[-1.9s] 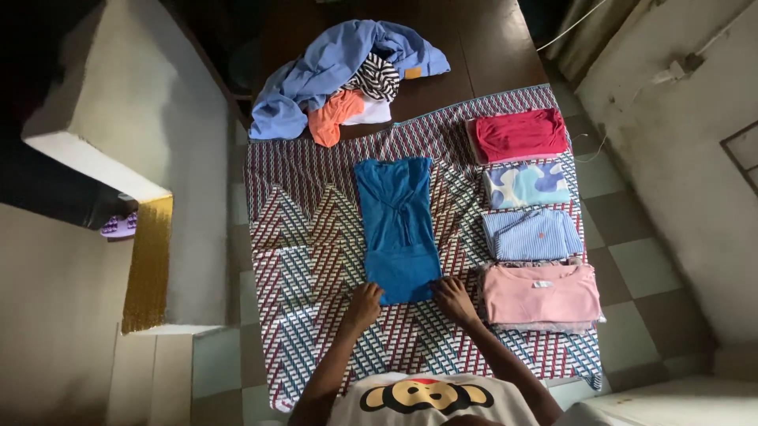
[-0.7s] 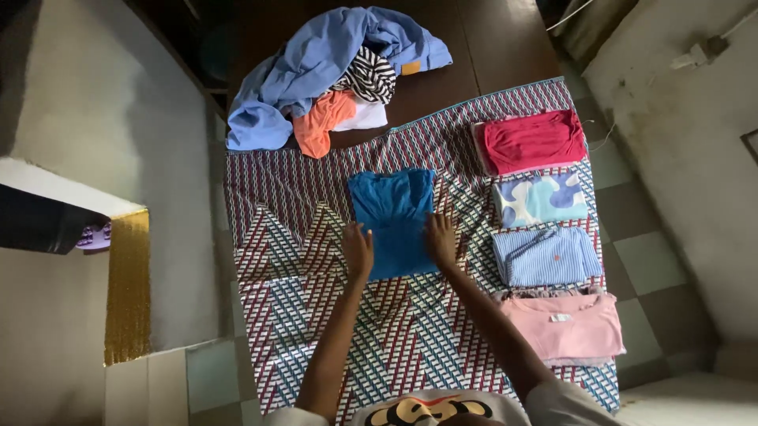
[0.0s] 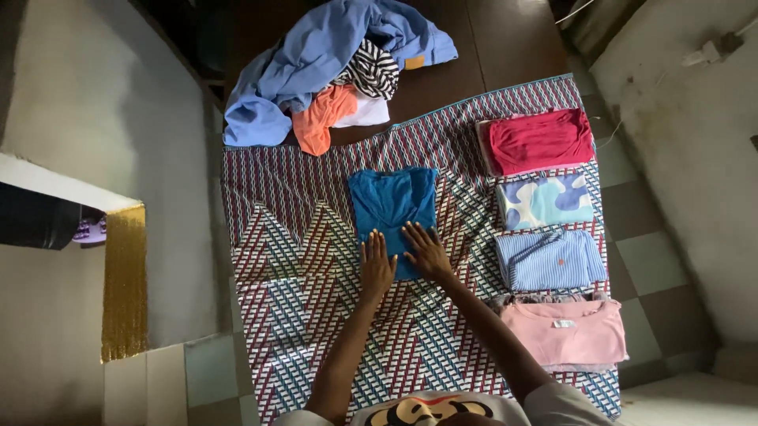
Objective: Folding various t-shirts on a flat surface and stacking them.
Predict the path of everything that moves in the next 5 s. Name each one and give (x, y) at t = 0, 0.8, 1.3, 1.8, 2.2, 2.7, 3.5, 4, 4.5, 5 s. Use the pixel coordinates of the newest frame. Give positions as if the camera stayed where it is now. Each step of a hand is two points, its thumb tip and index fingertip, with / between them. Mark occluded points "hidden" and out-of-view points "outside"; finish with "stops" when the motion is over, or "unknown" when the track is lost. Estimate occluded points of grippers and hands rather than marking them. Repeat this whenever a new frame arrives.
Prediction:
teal blue t-shirt: (396, 220) (397, 228) (396, 200) (399, 189) (398, 189) (401, 190) (375, 194) (352, 184) (394, 253) (410, 314)
left hand: (397, 252)/(380, 231) (375, 280)/(377, 265) (370, 220)/(371, 217) (365, 169)/(361, 166) (388, 191)/(382, 175) (394, 201)/(360, 184) (401, 187)/(394, 179) (351, 184)/(350, 179) (366, 249)/(359, 242) (384, 310)/(378, 302)
right hand: (402, 253)/(402, 226) (436, 276)/(433, 259) (436, 219)/(437, 211) (428, 165)/(431, 159) (402, 195)/(403, 176) (413, 189)/(426, 165) (393, 186)/(402, 178) (377, 190)/(380, 185) (445, 232)/(423, 229) (434, 296)/(446, 280)

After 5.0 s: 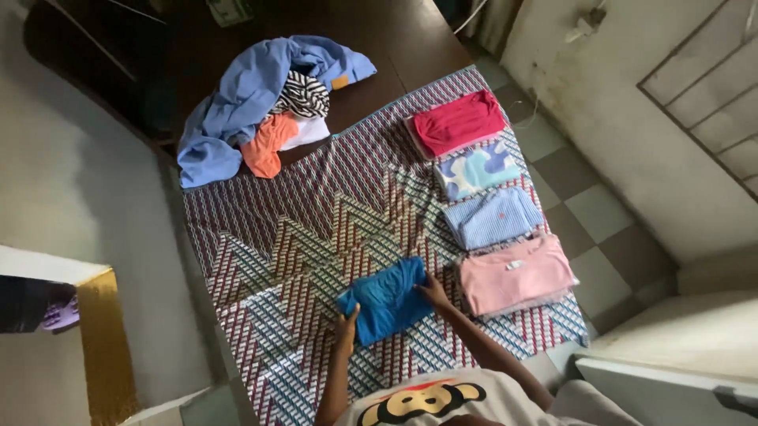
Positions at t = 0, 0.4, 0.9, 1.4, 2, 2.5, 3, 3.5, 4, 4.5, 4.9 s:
teal blue t-shirt: (387, 299) (400, 295) (433, 269) (511, 203) (537, 192) (532, 191) (534, 195) (512, 210) stops
left hand: (363, 302)/(358, 299) (375, 293)/(368, 295) (403, 273)/(397, 274) (479, 198)/(467, 205) (526, 204)/(504, 178) (521, 212)/(499, 184) (508, 223)/(485, 197) (434, 317)/(410, 307) (417, 331)/(386, 318) (396, 361)/(370, 334) (385, 359)/(360, 333)
right hand: (412, 284)/(420, 267) (419, 277)/(428, 259) (443, 251)/(445, 232) (522, 191)/(526, 176) (514, 202)/(517, 172) (518, 203)/(516, 174) (511, 207)/(510, 178) (467, 312)/(451, 290) (441, 320)/(431, 292) (445, 323)/(434, 295) (433, 317)/(425, 291)

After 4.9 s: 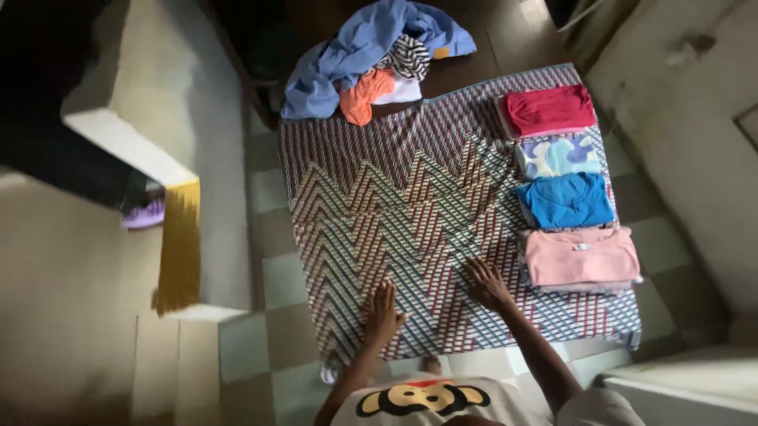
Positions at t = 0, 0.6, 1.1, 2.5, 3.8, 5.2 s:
orange t-shirt with red collar: (364, 95) (364, 95) (364, 95) (364, 95) (419, 164) (434, 214)
left hand: (411, 314)/(394, 283) (341, 290)/(352, 269) (339, 272)/(344, 255) (355, 150)/(348, 135) (355, 156)/(348, 139) (331, 275)/(332, 248)
right hand: (464, 290)/(462, 263) (393, 288)/(416, 273) (380, 295)/(406, 276) (420, 147)/(439, 139) (450, 153)/(454, 158) (397, 326)/(422, 321)

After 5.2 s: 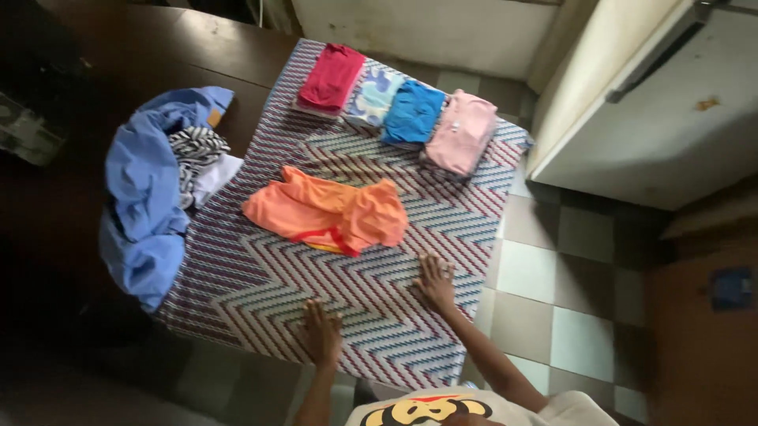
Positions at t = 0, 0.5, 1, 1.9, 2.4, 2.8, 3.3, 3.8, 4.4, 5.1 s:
orange t-shirt with red collar: (329, 212) (329, 212) (329, 212) (329, 212) (332, 197) (359, 181) (454, 173) (445, 207) (364, 228) (364, 226)
left hand: (341, 311)/(315, 297) (361, 313)/(333, 305) (425, 323)/(396, 319) (468, 271)/(449, 269) (437, 201)/(414, 200) (389, 177)/(373, 172) (467, 280)/(449, 280) (426, 280)/(418, 274) (283, 201)/(273, 201) (437, 255)/(429, 266)
right hand: (415, 279)/(424, 255) (422, 297)/(425, 263) (437, 287)/(436, 254) (418, 225)/(420, 216) (429, 159)/(423, 163) (487, 71)/(478, 77) outside outside (361, 94)/(364, 96) (466, 175)/(459, 170)

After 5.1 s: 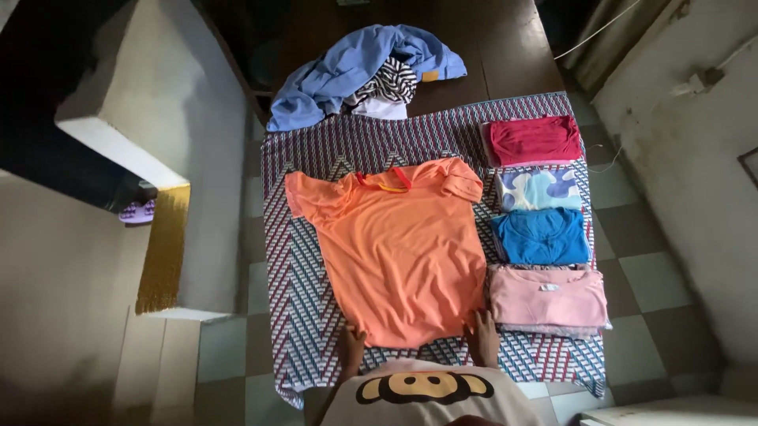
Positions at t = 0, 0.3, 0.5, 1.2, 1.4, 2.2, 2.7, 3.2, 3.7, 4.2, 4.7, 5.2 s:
orange t-shirt with red collar: (400, 253) (397, 260) (398, 258) (401, 267) (402, 265) (397, 237) (386, 50) (387, 124) (395, 225) (395, 242) (398, 243) (396, 249)
left hand: (368, 325)/(354, 321) (370, 336)/(366, 337) (349, 334)/(346, 334) (321, 338)/(316, 335) (332, 343)/(323, 336) (322, 301)/(314, 275) (218, 10)/outside (230, 157)/(235, 154) (296, 302)/(298, 299) (296, 340)/(303, 335) (318, 347)/(315, 337) (363, 324)/(345, 303)
right hand: (465, 320)/(471, 311) (459, 327)/(463, 312) (474, 328)/(473, 320) (507, 336)/(511, 337) (502, 333)/(507, 330) (502, 244)/(503, 248) (560, 37)/(565, 43) (588, 126)/(598, 123) (525, 300)/(526, 293) (511, 326)/(511, 321) (496, 332)/(496, 321) (396, 316)/(398, 290)

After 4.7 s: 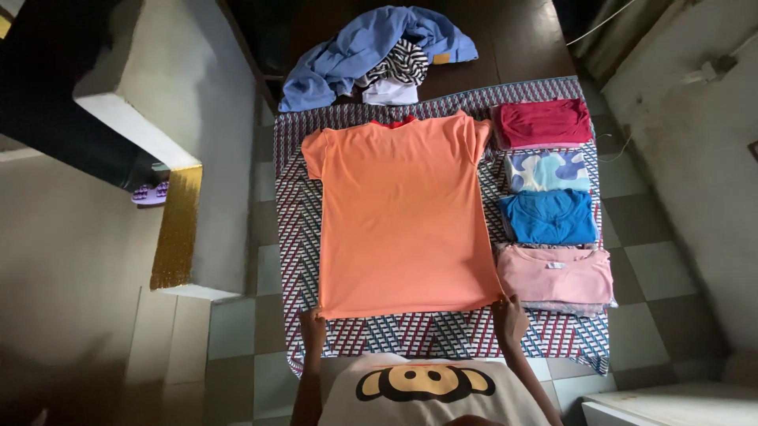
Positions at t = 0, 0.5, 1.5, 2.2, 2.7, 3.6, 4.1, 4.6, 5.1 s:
orange t-shirt with red collar: (404, 218) (402, 223) (402, 223) (407, 218) (413, 224) (400, 233) (409, 234) (420, 240) (420, 240)
left hand: (324, 312)/(322, 303) (368, 291)/(352, 270) (325, 209)/(308, 204) (300, 181)/(301, 184) (307, 189)/(289, 184) (312, 187)/(315, 175) (384, 186)/(393, 168) (390, 213)/(397, 198) (331, 327)/(323, 315)
right hand: (497, 301)/(498, 292) (400, 286)/(403, 260) (396, 244)/(401, 224) (310, 154)/(307, 145) (306, 162)/(310, 158) (316, 157)/(315, 158) (385, 144)/(379, 147) (414, 155)/(415, 151) (379, 232)/(376, 226)

